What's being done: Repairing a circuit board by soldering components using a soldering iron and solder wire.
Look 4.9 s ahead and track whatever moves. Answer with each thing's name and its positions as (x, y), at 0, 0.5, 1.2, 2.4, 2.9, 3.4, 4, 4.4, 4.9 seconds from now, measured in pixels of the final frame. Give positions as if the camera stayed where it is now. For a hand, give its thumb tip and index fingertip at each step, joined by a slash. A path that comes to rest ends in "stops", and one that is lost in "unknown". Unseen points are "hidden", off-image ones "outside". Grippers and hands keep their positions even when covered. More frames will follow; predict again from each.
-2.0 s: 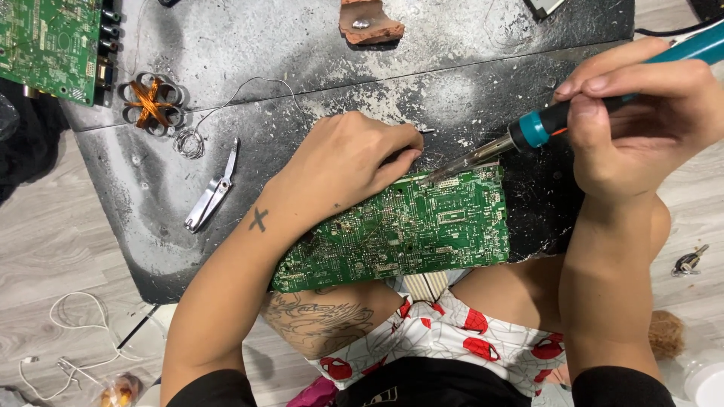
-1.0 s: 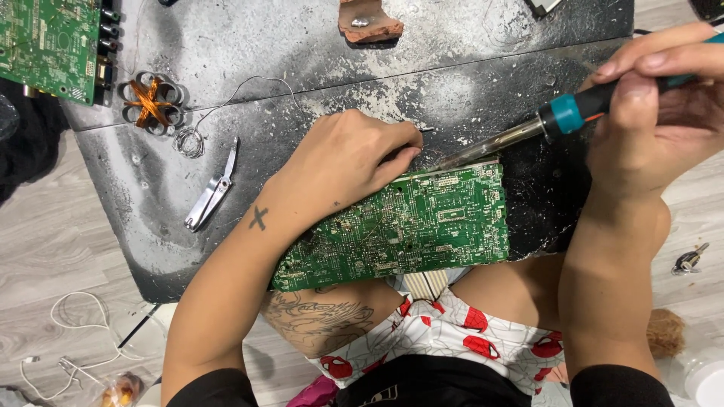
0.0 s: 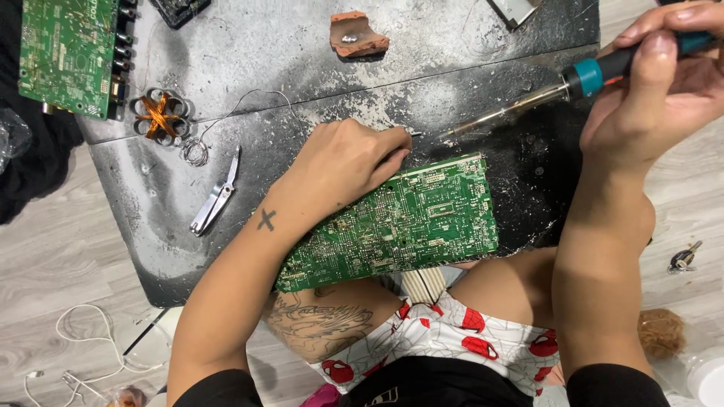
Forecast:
teal soldering iron: (609, 68) (624, 34) (622, 33) (587, 96) (593, 94) (593, 97) (543, 114) (535, 115) (534, 116)
black tweezers: (411, 135) (409, 130) (403, 130) (387, 136) (380, 142) (369, 178) stops
left hand: (396, 152)/(394, 146) (393, 150)/(395, 141) (393, 156)/(397, 149) (378, 142)/(379, 130) (371, 134)/(362, 128) (360, 178)/(361, 181) stops
right hand: (658, 32)/(682, 19) (668, 1)/outside (672, 2)/outside (629, 66)/(650, 51) (641, 64)/(658, 49) (647, 69)/(660, 54) (574, 87)/(591, 75) (560, 89)/(582, 77) (559, 90)/(580, 80)

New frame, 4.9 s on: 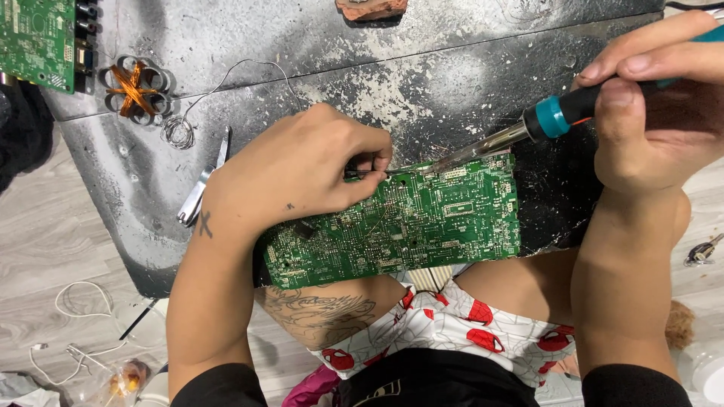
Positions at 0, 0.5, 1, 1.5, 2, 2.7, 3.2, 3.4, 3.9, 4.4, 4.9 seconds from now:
right hand: (614, 74)/(646, 62) (633, 75)/(651, 61) (618, 81)/(643, 71) (608, 84)/(635, 75) (629, 82)/(653, 69) (619, 85)/(643, 72) (618, 89)/(647, 73) (615, 83)/(644, 76) (613, 82)/(643, 79) (636, 86)/(661, 73) (608, 91)/(643, 82)

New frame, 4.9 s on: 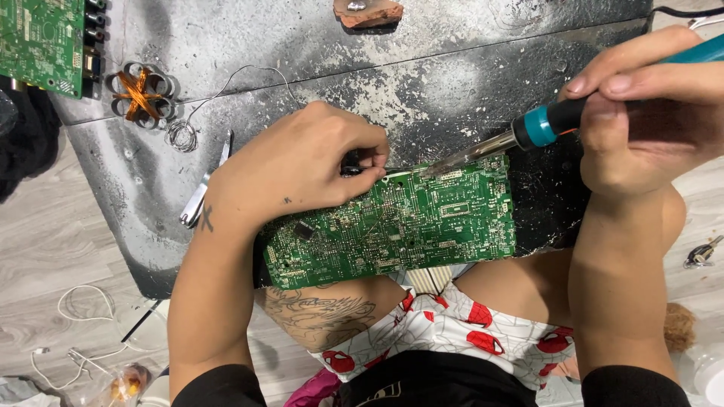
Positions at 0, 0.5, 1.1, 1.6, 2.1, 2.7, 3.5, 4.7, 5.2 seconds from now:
teal soldering iron: (566, 115) (567, 123) (565, 122) (578, 121) (576, 121) (576, 122) (578, 124) (571, 120) (577, 118)
right hand: (600, 91)/(634, 82) (598, 102)/(630, 97) (595, 100)/(628, 92) (620, 101)/(644, 89) (615, 91)/(640, 89) (615, 96)/(642, 91) (618, 99)/(644, 91) (605, 94)/(638, 88) (613, 91)/(645, 85)

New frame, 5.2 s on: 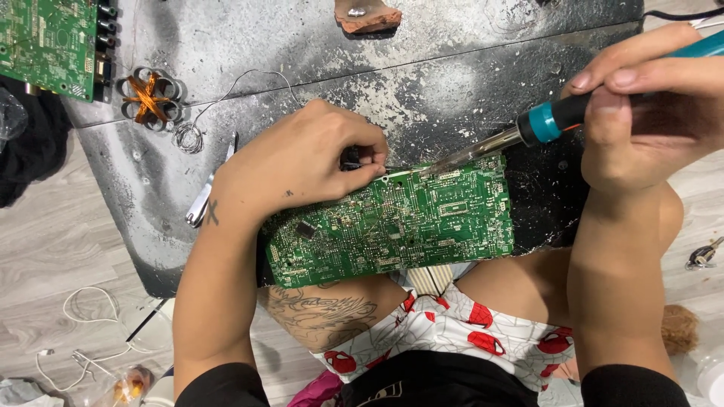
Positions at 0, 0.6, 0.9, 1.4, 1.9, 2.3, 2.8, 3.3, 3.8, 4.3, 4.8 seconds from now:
teal soldering iron: (569, 112) (581, 109) (597, 102) (672, 38) (663, 68) outside outside outside (645, 178) (637, 176) (619, 173)
black tweezers: (366, 166) (367, 167) (366, 169) (384, 188) (400, 207) (402, 212) (387, 205) (389, 198) (384, 200) (387, 187) (383, 189)
left hand: (368, 170)/(370, 171) (367, 170)/(369, 172) (365, 171)/(371, 169) (372, 166)/(381, 161) (385, 211)/(386, 203) (387, 216)/(388, 204) (370, 213)/(373, 198) (373, 206)/(374, 194) (370, 205)/(376, 195) (366, 192)/(370, 184) (366, 189)/(367, 180)
right hand: (603, 85)/(632, 79) (614, 81)/(652, 77) (646, 62)/(683, 63) outside (666, 52)/outside outside outside outside (669, 157)/(660, 169) (661, 166)/(646, 159) (641, 162)/(622, 156)

